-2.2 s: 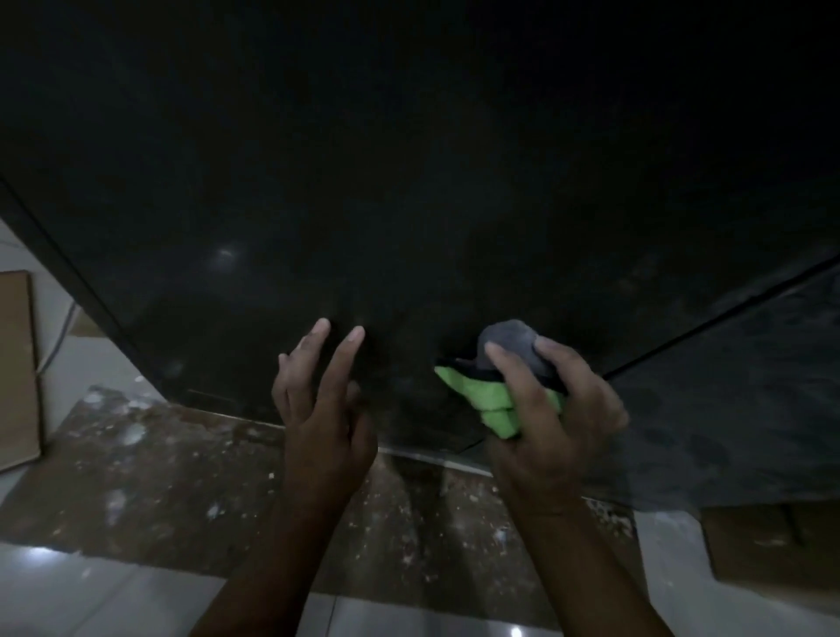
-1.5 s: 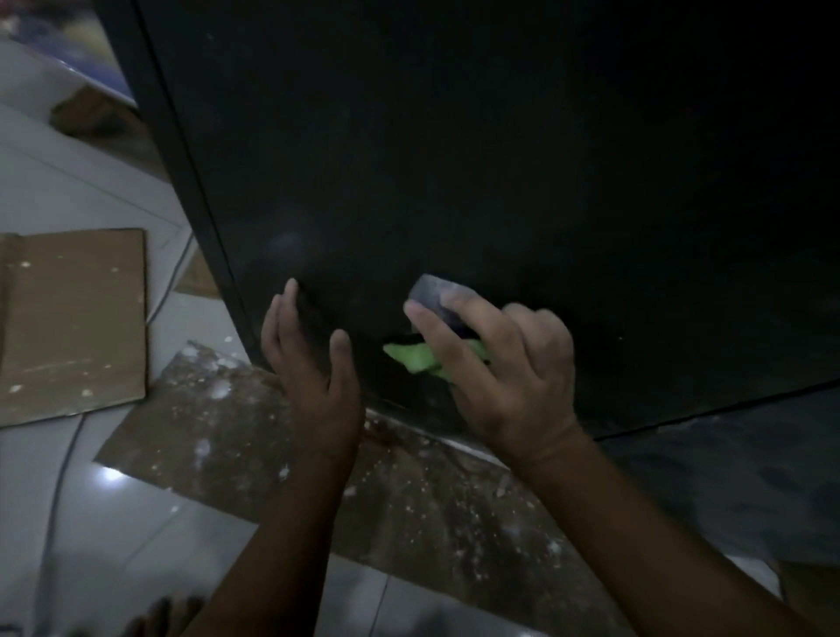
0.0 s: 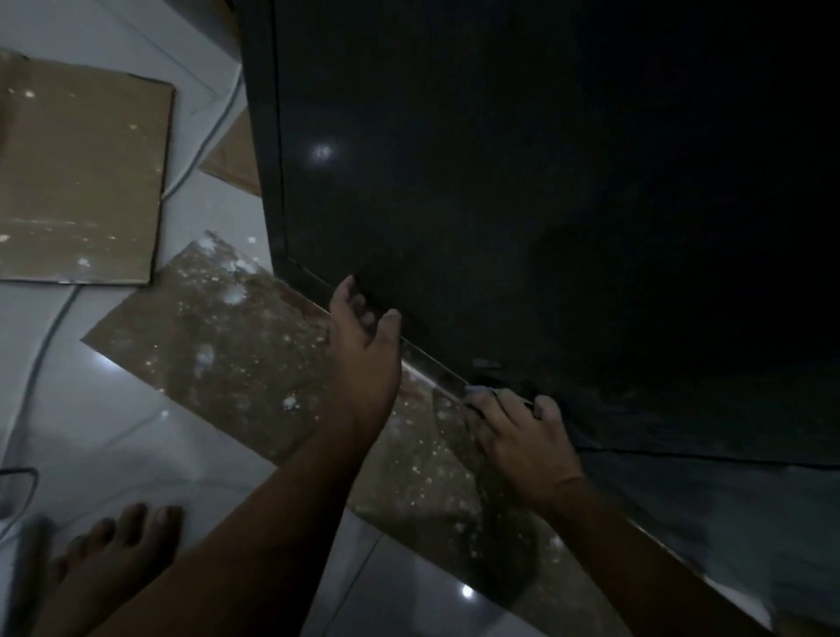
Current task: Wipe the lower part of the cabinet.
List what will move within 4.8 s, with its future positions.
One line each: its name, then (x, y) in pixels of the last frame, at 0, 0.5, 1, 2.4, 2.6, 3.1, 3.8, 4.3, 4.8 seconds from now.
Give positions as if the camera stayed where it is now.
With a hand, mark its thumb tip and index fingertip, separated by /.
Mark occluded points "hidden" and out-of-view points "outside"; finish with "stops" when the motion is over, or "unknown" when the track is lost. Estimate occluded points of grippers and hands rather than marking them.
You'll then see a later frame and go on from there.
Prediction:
green and grey cleaning cloth: (492, 398) (496, 394) (621, 450) outside outside (495, 357) (377, 329) (379, 313) (626, 332)
left hand: (388, 306)/(350, 269) (413, 332)/(376, 293) (446, 346)/(406, 302) (573, 300)/(521, 207) (489, 271)/(453, 190) (492, 340)/(515, 351) (386, 323)/(366, 318) (385, 305)/(358, 283) (649, 365)/(657, 310)
right hand: (486, 480)/(470, 411) (493, 437)/(469, 395) (584, 470)/(612, 423) outside outside (475, 430)/(490, 328) (567, 487)/(579, 423) (523, 427)/(593, 363) (602, 420)/(689, 357)

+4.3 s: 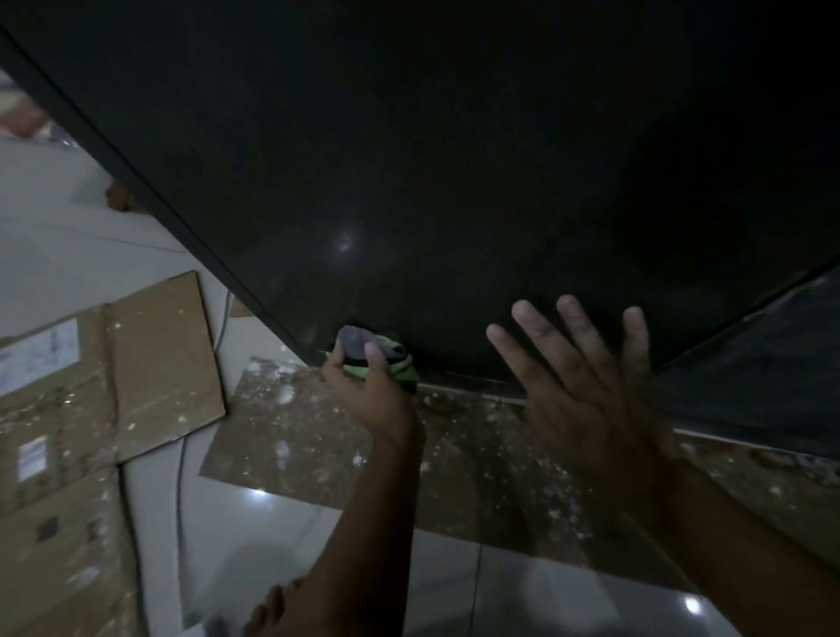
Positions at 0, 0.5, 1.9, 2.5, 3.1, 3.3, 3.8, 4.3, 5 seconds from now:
green and grey cleaning cloth: (370, 357) (483, 287) hidden hidden hidden hidden hidden outside outside
left hand: (369, 349)/(345, 343) (525, 300)/(485, 262) unknown
right hand: (505, 394)/(512, 317) (545, 358)/(546, 279) unknown

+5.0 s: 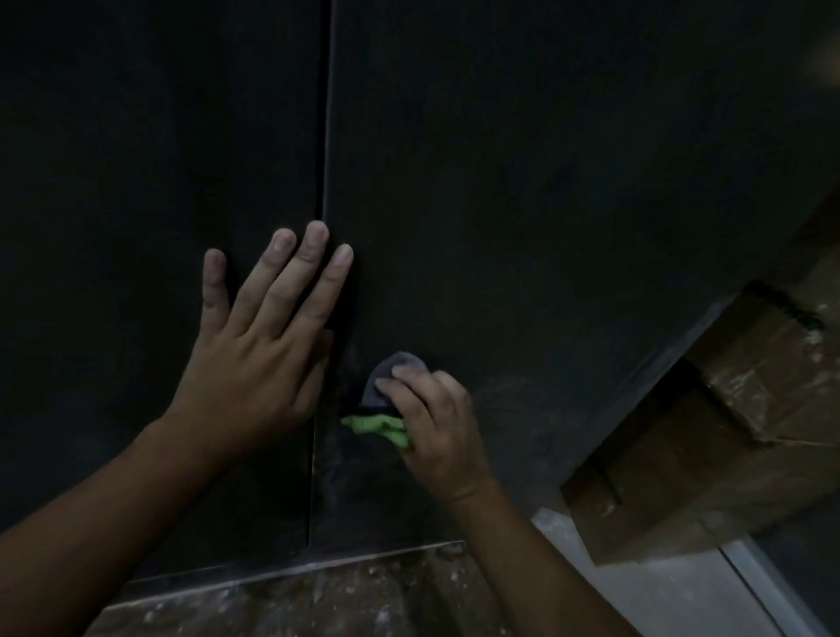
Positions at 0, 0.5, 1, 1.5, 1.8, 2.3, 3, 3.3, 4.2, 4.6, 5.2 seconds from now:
green and grey cleaning cloth: (387, 401) (326, 346) (379, 354) (414, 423) (503, 404) (636, 299) (634, 405) (675, 349) (621, 104) (591, 251) (660, 358)
left hand: (324, 323)/(329, 244) (240, 336)/(254, 263) (241, 366)/(258, 290) (325, 413)/(352, 346) (425, 432)/(469, 369) (513, 366)/(543, 294) (584, 341)/(637, 270) (575, 343)/(633, 278) (523, 182)/(561, 48) (505, 266)/(535, 164) (552, 362)/(598, 280)
right hand: (385, 404)/(389, 369) (320, 346)/(329, 309) (370, 360)/(383, 323) (414, 431)/(415, 399) (492, 405)/(521, 378) (621, 316)/(671, 269) (635, 406)/(650, 389) (718, 340)/(715, 332) (626, 124)/(657, 45) (608, 256)/(625, 202) (675, 350)/(699, 319)

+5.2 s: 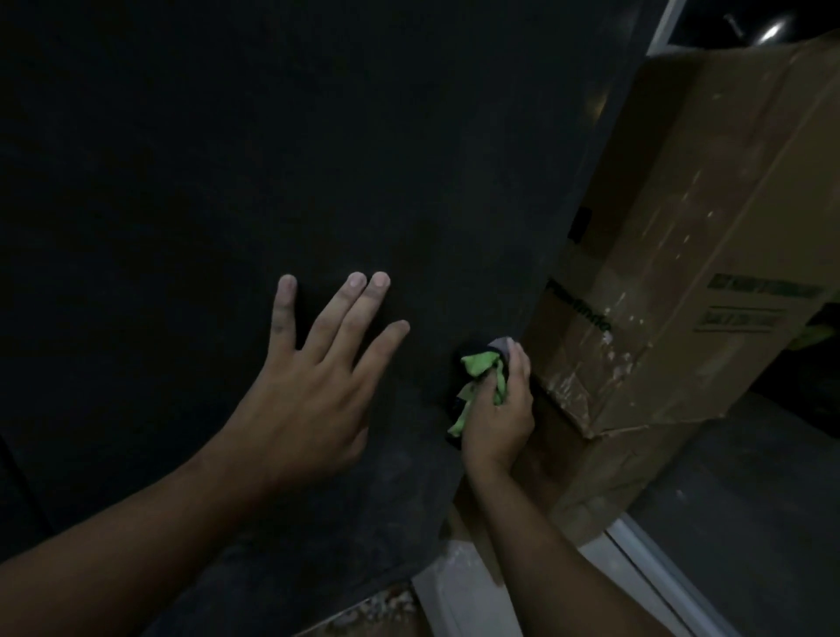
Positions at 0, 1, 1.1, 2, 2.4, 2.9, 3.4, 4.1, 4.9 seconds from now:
green and grey cleaning cloth: (482, 381) (437, 489) (443, 485) (416, 467) (354, 513) (290, 493) (281, 424) (126, 581) (95, 621)
left hand: (357, 412)/(385, 320) (324, 497)/(345, 427) (319, 496)/(341, 427) (306, 519)/(329, 446) (281, 540)/(304, 472) (227, 554)/(244, 486) (164, 572)/(193, 493) outside/(56, 594) (84, 609)/(81, 607)
right hand: (492, 372)/(508, 339) (454, 483)/(471, 467) (459, 481)/(476, 465) (425, 466)/(439, 439) (367, 515)/(371, 475) (308, 493)/(299, 467) (297, 432)/(297, 396) (148, 570)/(133, 548) (226, 620)/(189, 604)

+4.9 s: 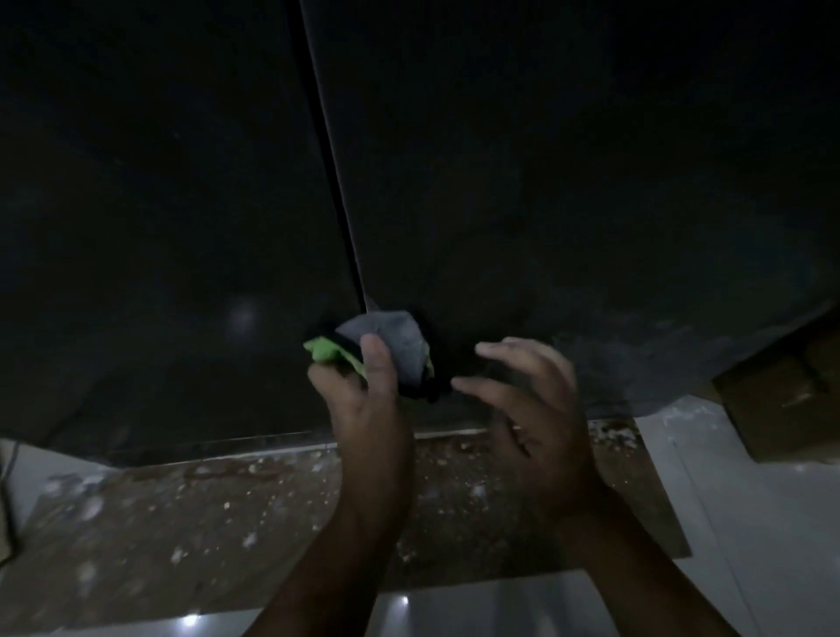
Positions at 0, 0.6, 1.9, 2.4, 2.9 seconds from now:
green and grey cleaning cloth: (377, 349) (379, 403) (392, 418) (422, 399) (674, 352)
left hand: (370, 332)/(359, 333) (373, 396)/(342, 400) (388, 406)/(376, 413) (414, 444)/(428, 404) (456, 434)/(485, 391)
right hand: (497, 392)/(459, 364) (515, 374)/(497, 301) (493, 422)/(474, 357) (412, 433)/(420, 385) (677, 356)/(732, 341)

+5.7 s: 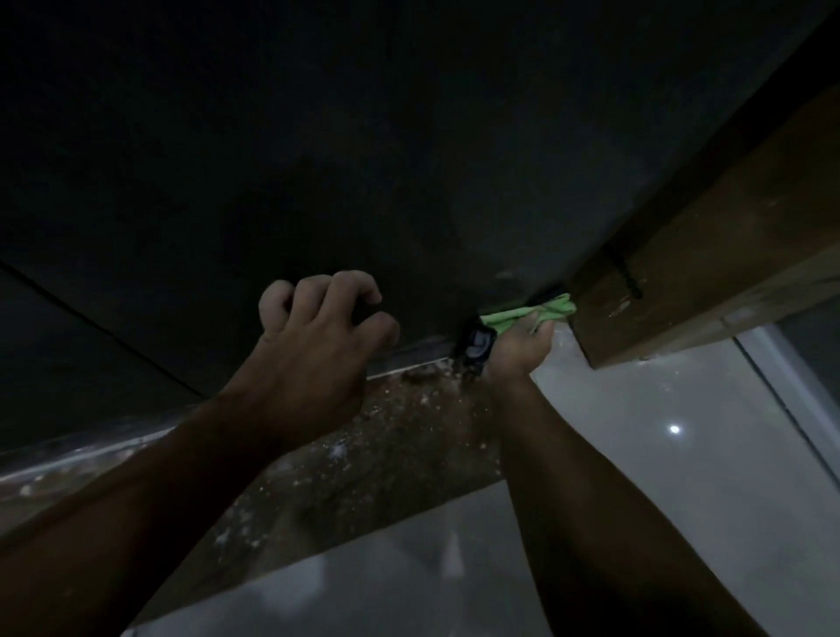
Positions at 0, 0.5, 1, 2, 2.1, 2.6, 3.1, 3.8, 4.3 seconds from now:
green and grey cleaning cloth: (512, 326) (476, 335) (435, 347) (341, 358) (274, 392) (329, 401) (282, 407) (265, 419) (355, 393)
left hand: (400, 377)/(392, 341) (357, 372)/(374, 344) (285, 413)/(326, 361) (142, 416)/(179, 383) (143, 425)/(183, 384) (157, 427)/(191, 396) (173, 430)/(201, 403) (124, 454)/(163, 425) (192, 426)/(233, 398)

